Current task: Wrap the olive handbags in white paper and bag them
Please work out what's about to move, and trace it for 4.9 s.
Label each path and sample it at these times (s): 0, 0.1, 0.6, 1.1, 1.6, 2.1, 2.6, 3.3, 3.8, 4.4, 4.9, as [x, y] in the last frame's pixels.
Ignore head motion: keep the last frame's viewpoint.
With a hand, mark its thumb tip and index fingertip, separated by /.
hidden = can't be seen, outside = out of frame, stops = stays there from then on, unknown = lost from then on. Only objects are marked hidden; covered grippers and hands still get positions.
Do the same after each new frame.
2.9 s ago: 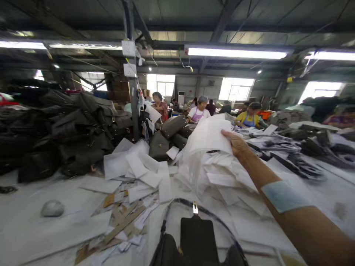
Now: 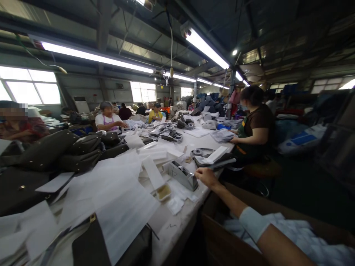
white wrapping paper sheet: [125, 218] [125, 218] [125, 218] [125, 218] [125, 218] [125, 218] [115, 240] outside outside outside outside
right hand: [196, 174]/[194, 177] [214, 172]/[212, 173] unknown

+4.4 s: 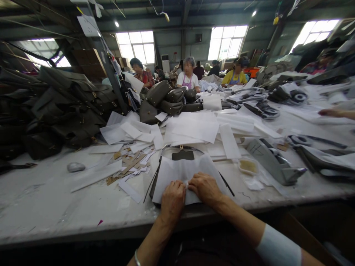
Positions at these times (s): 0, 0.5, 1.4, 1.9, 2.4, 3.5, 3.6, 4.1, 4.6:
olive handbag: [186, 185] [186, 185] [186, 185] [186, 185] [186, 185] [185, 178] [185, 178] stops
white wrapping paper sheet: [187, 180] [179, 177] [182, 178] [183, 179] [185, 181] stops
left hand: [182, 187]/[185, 189] [182, 183]/[186, 183] [192, 190]/[190, 180] [200, 197]/[191, 180] [182, 173]/[183, 172] [182, 169]/[178, 170] [182, 169]/[178, 170] [181, 169]/[178, 169] [172, 174]/[180, 167]
right hand: [188, 186]/[189, 189] [187, 184]/[186, 182] [189, 186]/[187, 171] [190, 180]/[186, 172] [188, 172]/[188, 170] [186, 166]/[192, 170] [186, 165]/[192, 164] [191, 162]/[191, 151] [186, 169]/[190, 173]

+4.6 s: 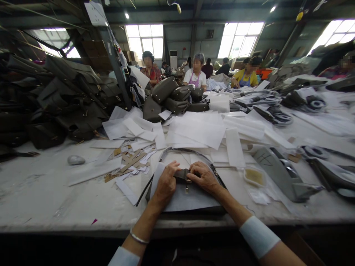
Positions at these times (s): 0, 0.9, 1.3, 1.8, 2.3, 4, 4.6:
flat white foam strip: [235, 148] [235, 148] [235, 148] [235, 148] [235, 148] [232, 138] [195, 148]
left hand: [171, 178]/[181, 171] [186, 214]/[192, 193] [190, 217]/[193, 195] [189, 210]/[190, 198] [185, 208]/[188, 197] unknown
right hand: [187, 174]/[191, 178] [188, 177]/[192, 178] [188, 177]/[190, 178] [186, 193]/[184, 193] [186, 194]/[185, 193] [223, 144]/[223, 142] [211, 156]/[206, 150]

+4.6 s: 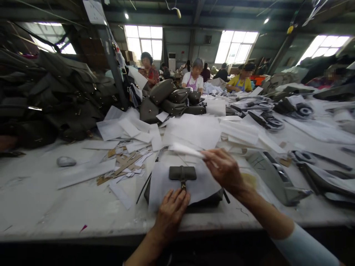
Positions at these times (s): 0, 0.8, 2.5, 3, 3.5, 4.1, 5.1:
white wrapping paper sheet: [182, 186] [182, 186] [182, 186] [184, 189] [189, 186] [183, 187] [181, 187]
flat white foam strip: [191, 151] [183, 188] [184, 189] [188, 187] [193, 186] [183, 186] [185, 188]
white foam tube: hidden hidden hidden hidden [199, 210] [191, 201] [182, 204]
left hand: [182, 206]/[190, 195] [181, 209]/[187, 200] [179, 197]/[187, 186] [181, 199]/[191, 186] [185, 193]/[189, 191] [182, 198]/[190, 185] [183, 198]/[191, 187]
right hand: [208, 160]/[203, 154] [189, 195]/[180, 185] outside unknown

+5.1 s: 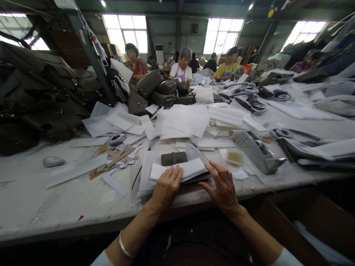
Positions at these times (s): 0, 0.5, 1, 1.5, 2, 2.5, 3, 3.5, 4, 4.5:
flat white foam strip: [177, 171] [175, 170] [175, 172] [174, 168] stops
small tray with yellow sponge: [235, 158] [235, 158] [235, 158] [235, 158] [235, 158] [235, 158] [228, 154] [214, 151] [215, 154] [215, 154]
left hand: [175, 179]/[182, 169] [175, 179]/[181, 171] [175, 182]/[181, 171] [172, 176]/[179, 166] [169, 171]/[177, 163] [170, 178]/[179, 170] stops
right hand: [202, 179]/[206, 165] [192, 177]/[183, 171] [192, 180]/[185, 173] [186, 173]/[180, 167] [185, 172]/[180, 164] [194, 174]/[191, 166] [228, 164]/[228, 159] [213, 158]/[215, 153] [259, 175]/[258, 175] [265, 170]/[262, 172]

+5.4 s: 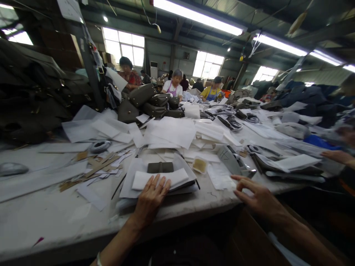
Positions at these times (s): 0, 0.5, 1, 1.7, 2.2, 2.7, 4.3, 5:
olive handbag: [160, 177] [160, 177] [160, 177] [160, 177] [160, 177] [160, 177] [146, 179] [152, 179]
white wrapping paper sheet: [158, 178] [158, 178] [158, 178] [158, 178] [158, 178] [158, 178] [138, 177] [146, 176]
flat white foam strip: [160, 180] [156, 183] [153, 186] [152, 186] [151, 187] [152, 188] [128, 179] [145, 178]
white foam tube: hidden hidden hidden hidden hidden hidden [141, 197] [151, 189]
strip of clear tape: [240, 183] [183, 220] [175, 181] [175, 186] [174, 185] [173, 181] [159, 172] [168, 169]
left hand: [161, 190]/[170, 182] [160, 193]/[168, 183] [163, 197]/[165, 189] [161, 198]/[166, 189] [161, 198]/[171, 186] [163, 196]/[177, 185] [128, 194]/[147, 176] [150, 188]/[163, 172]
right hand: [233, 191]/[237, 194] [174, 185]/[179, 181] [169, 153]/[169, 153] [169, 169]/[170, 171] [164, 169]/[164, 160] [170, 158]/[169, 153] [166, 159]/[162, 165] [178, 185]/[178, 190]

